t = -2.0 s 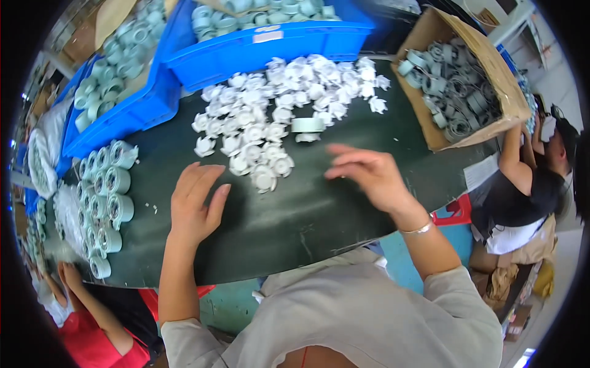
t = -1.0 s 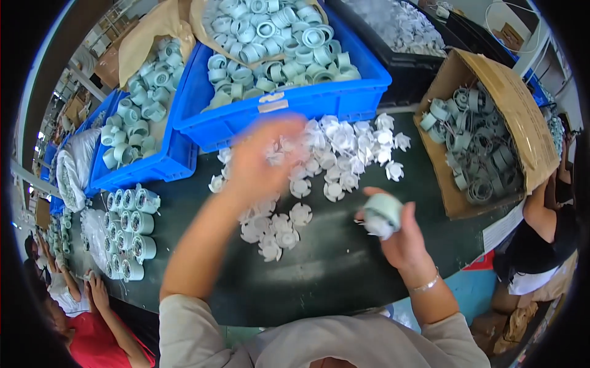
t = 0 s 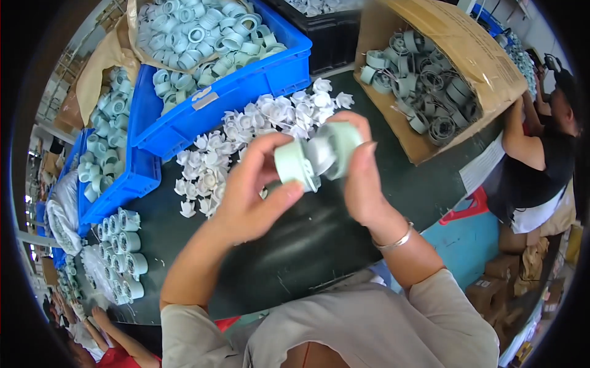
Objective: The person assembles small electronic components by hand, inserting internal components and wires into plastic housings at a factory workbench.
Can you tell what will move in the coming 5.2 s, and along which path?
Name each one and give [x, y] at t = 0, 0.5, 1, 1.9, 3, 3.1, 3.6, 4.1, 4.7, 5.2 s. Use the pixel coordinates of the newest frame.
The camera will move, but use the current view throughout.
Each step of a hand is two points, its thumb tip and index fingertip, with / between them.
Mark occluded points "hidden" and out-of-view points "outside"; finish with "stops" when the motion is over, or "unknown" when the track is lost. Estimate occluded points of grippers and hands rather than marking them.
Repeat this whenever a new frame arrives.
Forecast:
mint wired motor base with white impeller: [339, 149] [336, 199] [317, 206] [323, 229] [331, 219] [329, 218] [292, 226] [320, 147] [275, 203] [307, 232]
mint plastic ring housing: [295, 166] [314, 213] [288, 210] [299, 234] [319, 238] [309, 232] [281, 246] [307, 161] [260, 205] hidden
mint cylindrical outer shell: hidden hidden hidden hidden hidden hidden hidden hidden [253, 209] [289, 238]
left hand: [298, 188]/[289, 135] [320, 239]/[303, 198] [294, 236]/[278, 184] [307, 252]/[300, 232] [322, 264]/[308, 216] [266, 256]/[267, 189] [258, 227]/[242, 177] [129, 142]/[123, 146] [275, 223]/[262, 163] [317, 263]/[278, 208]
right hand: [365, 142]/[333, 121] [359, 187]/[321, 178] [327, 225]/[318, 168] [350, 251]/[312, 190] [340, 211]/[312, 199] [329, 213]/[309, 198] [288, 238]/[275, 215] [310, 144]/[322, 136] [265, 224]/[255, 185] [318, 241]/[285, 203]

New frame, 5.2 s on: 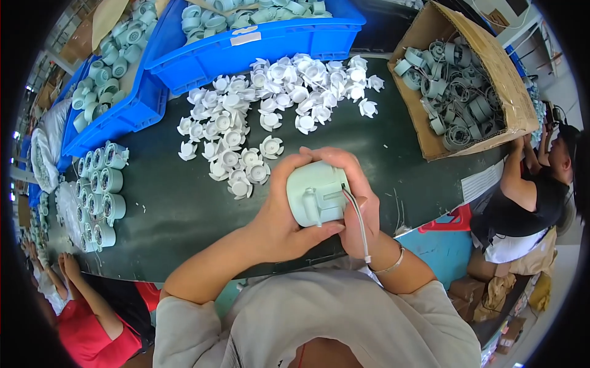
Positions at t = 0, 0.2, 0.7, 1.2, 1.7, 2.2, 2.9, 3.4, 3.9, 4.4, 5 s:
mint wired motor base with white impeller: [337, 190] [316, 196] hidden hidden hidden hidden hidden hidden hidden hidden hidden
mint cylindrical outer shell: [313, 194] [297, 196] [253, 201] [133, 199] [131, 194] [128, 186] stops
mint wired motor base: hidden hidden hidden hidden hidden [387, 108] [361, 118] [330, 171] [328, 173] [340, 182] [361, 141]
white plastic impeller: hidden hidden hidden hidden hidden hidden [286, 147] [305, 177] [307, 178] [324, 160] [341, 141]
left hand: [335, 229]/[309, 159] [320, 227]/[298, 165] [262, 217]/[261, 183] [118, 199]/[127, 200] [182, 167]/[180, 140] [360, 121]/[369, 99] [271, 129]/[287, 129] [287, 144]/[325, 135] [289, 152]/[322, 135] [311, 203]/[323, 136] [283, 65]/[299, 81]
right hand: [358, 198]/[321, 153] [333, 209]/[307, 162] [269, 221]/[260, 181] [418, 60]/[436, 55] [395, 95]/[405, 88] [386, 130]/[386, 110] [372, 134]/[376, 83] [325, 201]/[333, 139] [328, 201]/[330, 142] [333, 211]/[344, 151] [338, 173]/[355, 117]

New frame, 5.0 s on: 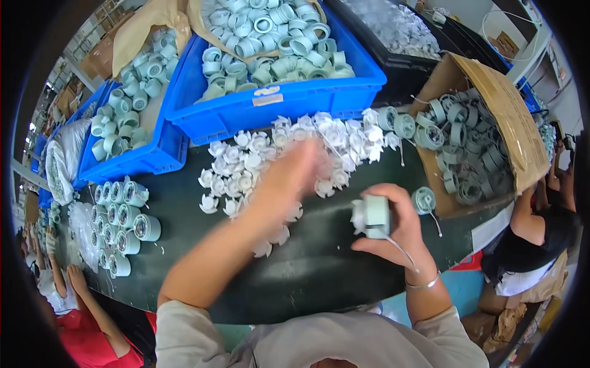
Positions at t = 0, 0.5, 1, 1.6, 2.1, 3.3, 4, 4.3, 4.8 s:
mint wired motor base: [376, 216] [394, 201] [402, 221] [399, 281] [364, 227] [342, 212] [343, 239] [353, 253] [371, 276]
white plastic impeller: [358, 216] [378, 200] [384, 227] hidden hidden hidden hidden hidden hidden
mint plastic ring housing: hidden hidden [368, 210] [363, 276] [349, 231] [326, 218] [317, 230] hidden hidden
mint cylindrical outer shell: hidden hidden hidden hidden hidden hidden [293, 241] [314, 239] [338, 267]
left hand: [304, 140]/[319, 147] [296, 62]/[298, 49] [375, 246]/[364, 164] [368, 301]/[379, 255] [348, 245]/[336, 214] [146, 145]/[149, 127] [309, 265]/[321, 244] [324, 264]/[338, 227] [340, 287]/[331, 239]
right hand: [353, 245]/[372, 193] [374, 218]/[387, 184] [411, 233]/[397, 181] [421, 303]/[396, 241] [381, 197]/[351, 210] [335, 208]/[337, 196] [331, 243]/[343, 220] [324, 250]/[336, 233] [394, 292]/[352, 241]

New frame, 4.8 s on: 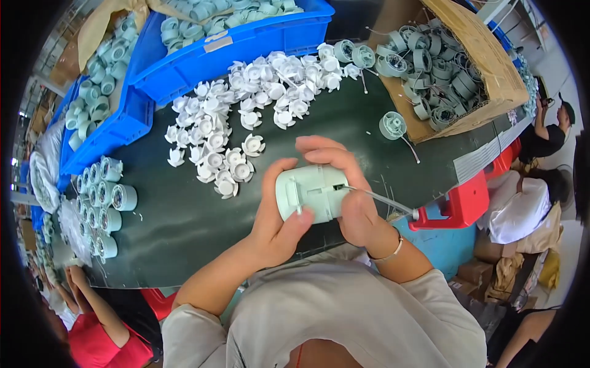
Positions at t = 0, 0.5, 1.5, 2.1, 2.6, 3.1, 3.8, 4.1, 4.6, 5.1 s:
mint cylindrical outer shell: [306, 194] [313, 198] [137, 207] stops
mint wired motor base: [393, 125] [393, 125] [367, 125] [354, 134] [350, 142] [325, 178] [334, 196] [355, 131] [354, 132] [336, 137]
white plastic impeller: hidden hidden hidden [272, 122] [287, 131] [298, 169] [313, 201] [341, 135] [340, 133] hidden
mint plastic ring housing: hidden hidden hidden hidden hidden hidden hidden hidden [231, 4] [308, 150]
left hand: [307, 210]/[291, 159] [318, 220]/[293, 168] [274, 144]/[269, 126] [274, 127]/[266, 110] [272, 125]/[288, 106] [265, 165]/[296, 124] [338, 249]/[299, 155] [230, 8]/outside [236, 13]/[228, 10] [306, 179]/[326, 162]
right hand: [362, 200]/[310, 153] [321, 218]/[313, 165] [391, 111]/[368, 107] [379, 118]/[350, 114] [383, 136]/[347, 106] [314, 206]/[326, 141] [326, 200]/[314, 153] [372, 114]/[346, 112] [367, 114]/[343, 119] [350, 113]/[322, 112]

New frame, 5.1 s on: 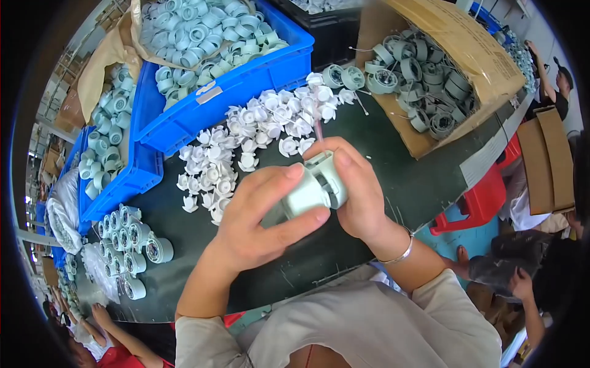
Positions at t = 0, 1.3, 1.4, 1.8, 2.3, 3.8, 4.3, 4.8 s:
mint wired motor base: [327, 178] [353, 239] [357, 249] [354, 261] [356, 256] [325, 159] [263, 181] [307, 221]
mint plastic ring housing: [303, 195] [328, 246] [329, 253] [329, 262] [336, 260] [312, 170] [249, 171] hidden
mint cylindrical outer shell: hidden hidden hidden hidden hidden [123, 139] [244, 162] [275, 217]
left hand: [307, 219]/[318, 206] [338, 264]/[322, 238] [336, 269]/[325, 243] [334, 277]/[326, 253] [342, 276]/[330, 249] [117, 137]/[110, 137] [249, 187]/[252, 148] [266, 203]/[283, 175]
right hand: [337, 154]/[311, 156] [363, 245]/[335, 206] [378, 265]/[340, 213] [363, 269]/[340, 232] [364, 257]/[351, 230] [327, 143]/[322, 148] [257, 195]/[259, 159] [301, 253]/[308, 191]

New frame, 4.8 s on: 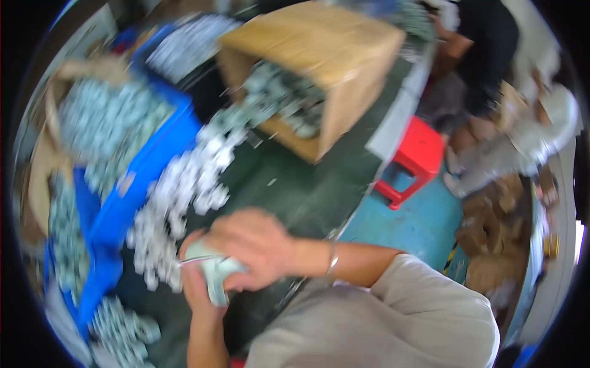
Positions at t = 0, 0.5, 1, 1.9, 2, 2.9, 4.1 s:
mint cylindrical outer shell: [208, 267] [262, 255] [273, 261] hidden hidden [150, 340] [150, 340]
mint wired motor base: [236, 117] [236, 117] [236, 117] [236, 117] [236, 117] [247, 104] [223, 242]
white plastic impeller: [192, 248] [192, 248] [192, 248] [192, 248] [192, 248] [209, 208] [208, 253]
left hand: [189, 259]/[197, 231] [219, 250]/[244, 257] [232, 253]/[259, 275] [169, 321]/[146, 312] [159, 325]/[146, 319] [230, 225]/[231, 216] [191, 248]/[187, 226]
right hand: [223, 290]/[209, 239] [248, 284]/[223, 256] [263, 295]/[234, 272] unknown

